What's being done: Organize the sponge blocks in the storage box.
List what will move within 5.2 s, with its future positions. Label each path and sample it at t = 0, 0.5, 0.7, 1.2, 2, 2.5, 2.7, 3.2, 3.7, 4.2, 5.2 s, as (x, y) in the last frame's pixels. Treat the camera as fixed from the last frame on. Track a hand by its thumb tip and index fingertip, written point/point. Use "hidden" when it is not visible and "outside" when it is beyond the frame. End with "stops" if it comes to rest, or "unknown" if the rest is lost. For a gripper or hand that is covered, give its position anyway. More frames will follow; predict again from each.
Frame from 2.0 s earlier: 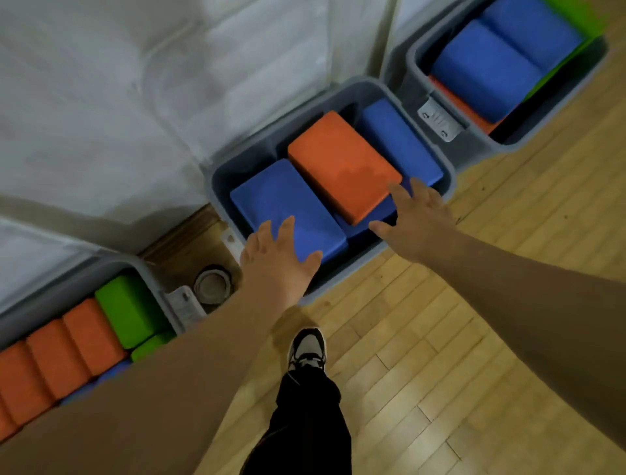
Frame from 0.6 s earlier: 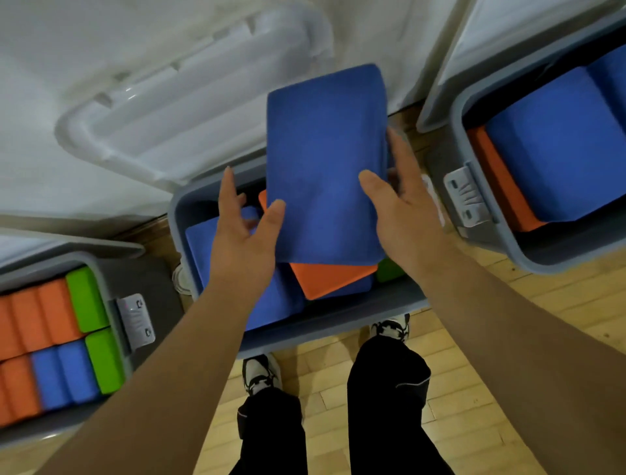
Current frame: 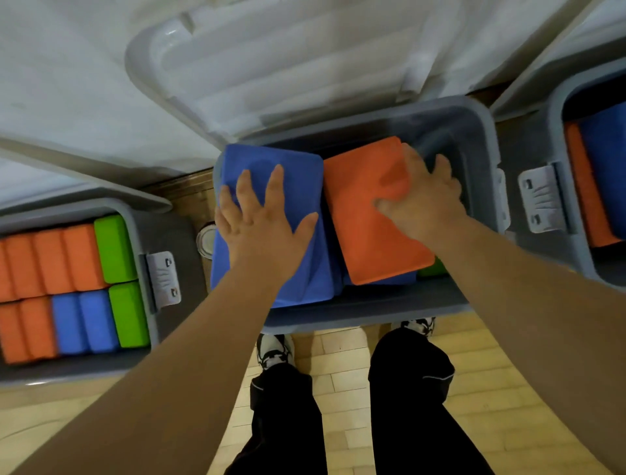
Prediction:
blue sponge block: (269, 217) (255, 205) (255, 205) (264, 212) (265, 236) (257, 238) (258, 244) (262, 250) (263, 245) (258, 249) (253, 240)
orange sponge block: (377, 211) (365, 216) (363, 214) (365, 214) (367, 245) (373, 249) (374, 253) (374, 253) (374, 253) (369, 244) (367, 232)
green sponge block: (433, 267) (433, 267) (433, 267) (433, 267) (433, 267) (433, 267) (433, 267) (432, 246) (437, 257) (431, 267) (431, 258)
left hand: (313, 212)/(271, 166) (304, 205)/(287, 165) (303, 204)/(293, 168) (311, 210)/(302, 173) (327, 226)/(318, 184) (350, 230)/(326, 186) (353, 239)/(330, 186) (352, 245)/(329, 188) (350, 237)/(325, 189) (344, 245)/(333, 185) (333, 228)/(318, 183)
right hand: (374, 202)/(407, 146) (354, 245)/(405, 171) (354, 243)/(404, 171) (356, 242)/(402, 170) (362, 236)/(396, 164) (383, 196)/(408, 151) (417, 179)/(432, 156) (428, 175)/(434, 160) (426, 173)/(421, 160) (382, 197)/(383, 172) (431, 193)/(443, 169)

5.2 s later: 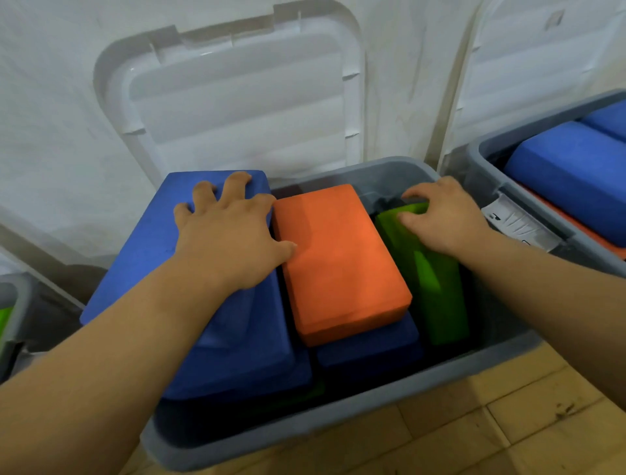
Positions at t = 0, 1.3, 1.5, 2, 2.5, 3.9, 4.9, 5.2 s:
blue sponge block: (184, 250) (177, 260) (173, 261) (172, 259) (179, 257) (181, 251) (175, 251) (197, 255)
orange sponge block: (339, 261) (339, 261) (336, 261) (347, 214) (359, 202) (397, 176) (386, 211) (403, 226)
green sponge block: (427, 274) (443, 303) stops
left hand: (293, 244)/(273, 198) (273, 234)/(265, 195) (277, 244)/(267, 198) (280, 241)/(268, 201) (284, 241)/(270, 203) (281, 231)/(271, 199) (279, 218)/(267, 186) (223, 210)/(192, 182)
right hand: (398, 215)/(401, 196) (365, 258)/(382, 215) (351, 296)/(355, 241) (368, 217)/(393, 151) (387, 243)/(397, 157) (383, 154)/(380, 127) (366, 234)/(381, 196) (288, 224)/(304, 175)

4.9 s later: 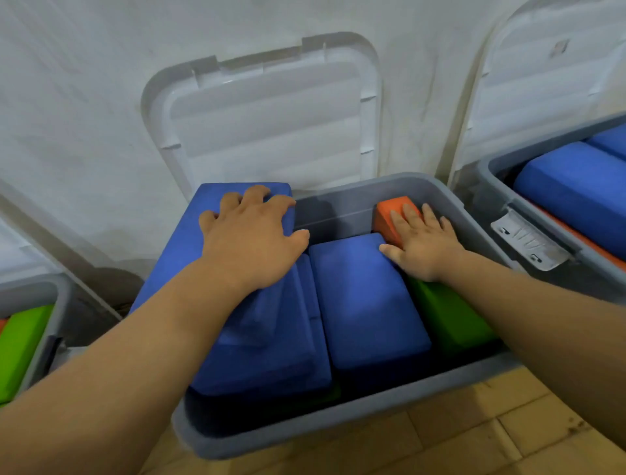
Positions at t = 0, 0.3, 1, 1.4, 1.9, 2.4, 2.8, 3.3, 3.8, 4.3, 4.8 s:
blue sponge block: (217, 255) (239, 257) (389, 196) (512, 164) (512, 199) (523, 236) stops
blue sponge block: (269, 353) (269, 353) (269, 353) (269, 353) (269, 353) (256, 305) (261, 291) (436, 153) (533, 176) (532, 160) (532, 160)
orange sponge block: (399, 223) (412, 234) stops
left hand: (303, 227)/(291, 198) (253, 219)/(223, 194) (388, 233)/(353, 172) (503, 180)/(484, 147) (471, 197)/(443, 169) (237, 263)/(215, 237) (244, 278)/(223, 236) (424, 168)/(392, 124) (513, 152)/(499, 125) (286, 264)/(269, 230) (297, 310)/(282, 272)
right hand: (380, 244)/(394, 209) (312, 233)/(326, 188) (427, 183)/(424, 141) (547, 157)/(555, 127) (515, 171)/(518, 137) (294, 272)/(298, 222) (278, 276)/(281, 228) (462, 137)/(465, 93) (545, 133)/(551, 103) (341, 242)/(342, 205) (353, 279)/(369, 225)

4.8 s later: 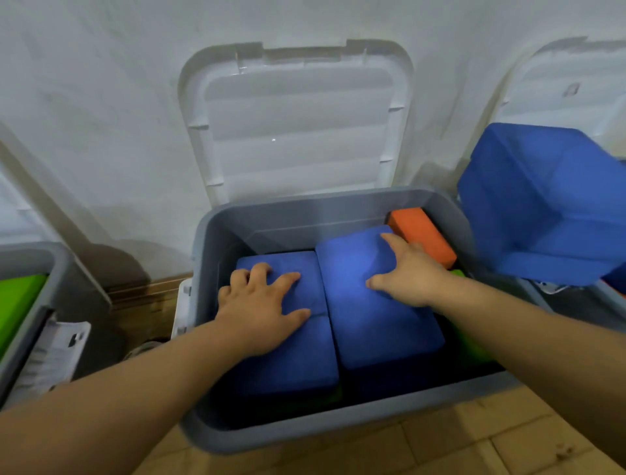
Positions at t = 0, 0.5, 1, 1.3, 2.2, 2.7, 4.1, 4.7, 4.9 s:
blue sponge block: (379, 296) (370, 228) (281, 278) (274, 278) (273, 343) stops
blue sponge block: hidden (396, 348) (383, 332) (376, 332) (419, 148) (279, 246) (281, 259) (290, 272) (289, 274)
blue sponge block: hidden hidden hidden hidden (393, 339) (375, 341) (401, 296) (463, 348) (463, 348)
left hand: (309, 307)/(295, 267) (305, 247)/(282, 209) (320, 286)/(309, 242) (309, 287)/(300, 244) (321, 192)/(292, 139) (329, 243)/(318, 214) (326, 245)/(316, 214) (328, 245)/(314, 214) (332, 245)/(315, 215)
right hand: (367, 282)/(385, 231) (387, 208)/(390, 173) (361, 310)/(382, 272) (360, 301)/(387, 269) (417, 143)/(444, 98) (362, 304)/(362, 280) (373, 289)/(367, 238) (388, 322)/(384, 256) (405, 265)/(398, 206)

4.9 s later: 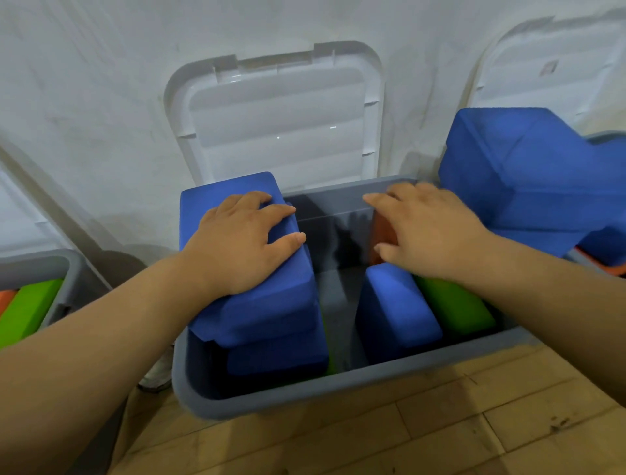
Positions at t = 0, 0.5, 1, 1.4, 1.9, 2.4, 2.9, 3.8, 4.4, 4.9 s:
blue sponge block: (528, 238) (528, 238) (528, 238) (528, 238) (528, 238) (528, 238) (528, 238) (434, 166) (358, 223) (366, 208)
blue sponge block: (528, 165) (532, 168) (517, 154) (373, 161) (367, 303) (359, 306) (363, 318) (357, 312) stops
right hand: (377, 248)/(369, 194) (471, 213)/(454, 157) (475, 191)/(469, 145) (396, 161)/(402, 116) (335, 253)/(345, 260) (328, 273)/(332, 247) (332, 289)/(330, 262) (426, 208)/(417, 177) (371, 238)/(382, 172) (365, 226)/(363, 157)

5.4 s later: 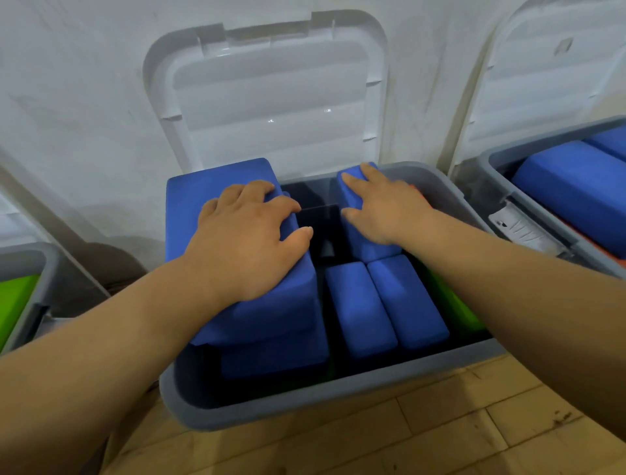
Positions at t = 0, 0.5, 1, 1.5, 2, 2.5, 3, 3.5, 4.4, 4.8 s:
blue sponge block: (368, 211) (361, 224) (372, 250) stops
blue sponge block: (264, 328) (264, 328) (264, 328) (264, 328) (264, 328) (264, 328) (264, 328) (264, 328) (430, 184) (495, 204)
blue sponge block: (238, 243) (237, 240) (247, 235) (352, 180) (356, 188) (333, 182) (327, 198) (331, 232) (323, 225) (323, 225)
left hand: (309, 225)/(297, 206) (302, 218)/(295, 201) (267, 211)/(233, 184) (297, 260)/(283, 227) (295, 259)/(280, 227) (290, 258)/(278, 225) (295, 259)/(283, 224) (284, 251)/(275, 223) (424, 201)/(397, 162) (494, 227)/(472, 185)
right hand: (346, 209)/(348, 171) (341, 242)/(350, 205) (283, 249)/(278, 195) (363, 224)/(370, 151) (371, 160)/(393, 109) (334, 195)/(334, 126) (307, 175)/(315, 149) (318, 240)/(318, 214) (439, 167)/(443, 134) (505, 176)/(504, 161)

